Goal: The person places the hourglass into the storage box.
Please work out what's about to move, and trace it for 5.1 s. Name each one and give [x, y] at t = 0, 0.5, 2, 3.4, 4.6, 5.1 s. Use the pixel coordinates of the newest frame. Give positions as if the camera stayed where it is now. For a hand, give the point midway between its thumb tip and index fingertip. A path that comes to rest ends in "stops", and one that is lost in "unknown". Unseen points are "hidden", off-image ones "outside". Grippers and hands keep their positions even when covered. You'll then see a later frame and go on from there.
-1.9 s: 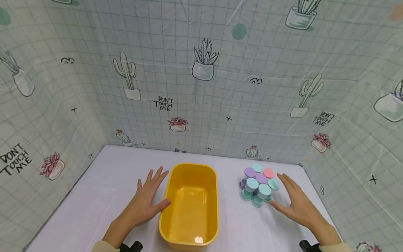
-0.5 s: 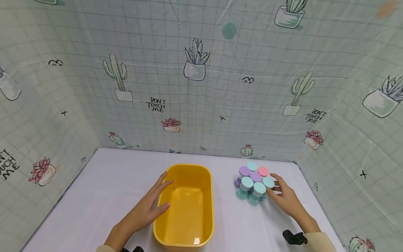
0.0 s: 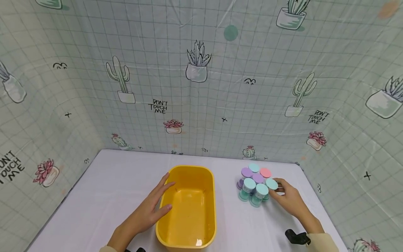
teal hourglass: [269, 189] [273, 191] [229, 160] [184, 184] [181, 188] [181, 189]
right hand: [270, 184] [275, 184] [231, 156] [186, 179] [183, 185] [187, 179]

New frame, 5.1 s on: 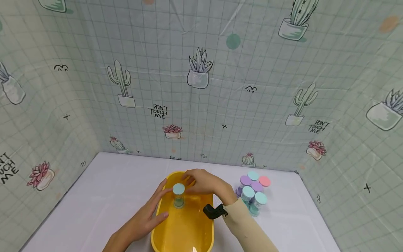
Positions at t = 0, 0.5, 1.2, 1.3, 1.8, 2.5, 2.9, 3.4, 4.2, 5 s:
teal hourglass: [258, 204] [258, 204] [258, 204] [258, 204] [258, 204] [260, 207] [259, 206] [258, 207] [237, 183] [198, 183]
right hand: [185, 185] [229, 173] [265, 189] [265, 192] [258, 197] [260, 200] [259, 199] [258, 202] [239, 181] [201, 179]

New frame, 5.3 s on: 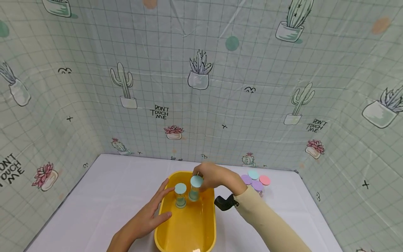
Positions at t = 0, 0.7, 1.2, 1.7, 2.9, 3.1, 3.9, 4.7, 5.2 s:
teal hourglass: [195, 188] [194, 196] stops
pink hourglass: [264, 183] [264, 183] [264, 183] [264, 183] [264, 183] [264, 183] [263, 185] [269, 177] [261, 163]
right hand: [197, 184] [195, 192] [194, 193] [195, 190] [254, 174] [258, 176] [262, 181] [268, 172] [261, 157]

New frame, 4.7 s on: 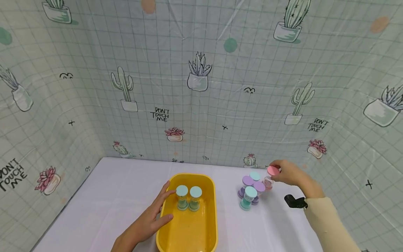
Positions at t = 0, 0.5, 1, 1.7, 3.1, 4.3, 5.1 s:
pink hourglass: [270, 178] [261, 164] [231, 164] [198, 178] [181, 208] [180, 214] [179, 213]
right hand: [270, 173] [262, 157] [234, 159] [199, 173] [182, 202] [180, 208] [200, 186]

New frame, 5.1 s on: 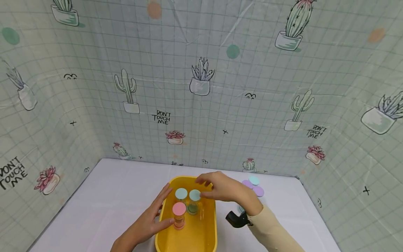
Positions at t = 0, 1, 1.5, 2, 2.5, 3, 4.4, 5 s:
teal hourglass: [254, 183] [254, 183] [254, 183] [254, 179] [255, 179] [254, 179] [260, 168] [247, 160]
right hand: [200, 189] [253, 173] [253, 174] [253, 175] [252, 176] [254, 177] [260, 164] [245, 155]

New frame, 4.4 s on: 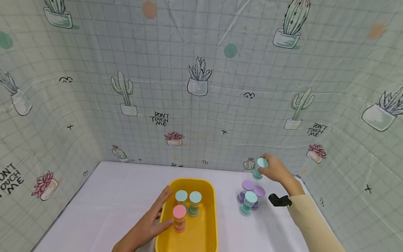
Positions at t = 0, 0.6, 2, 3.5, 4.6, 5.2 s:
teal hourglass: [260, 169] [246, 160] [196, 194] [194, 219] stops
right hand: [260, 164] [245, 155] [197, 191] [194, 215] stops

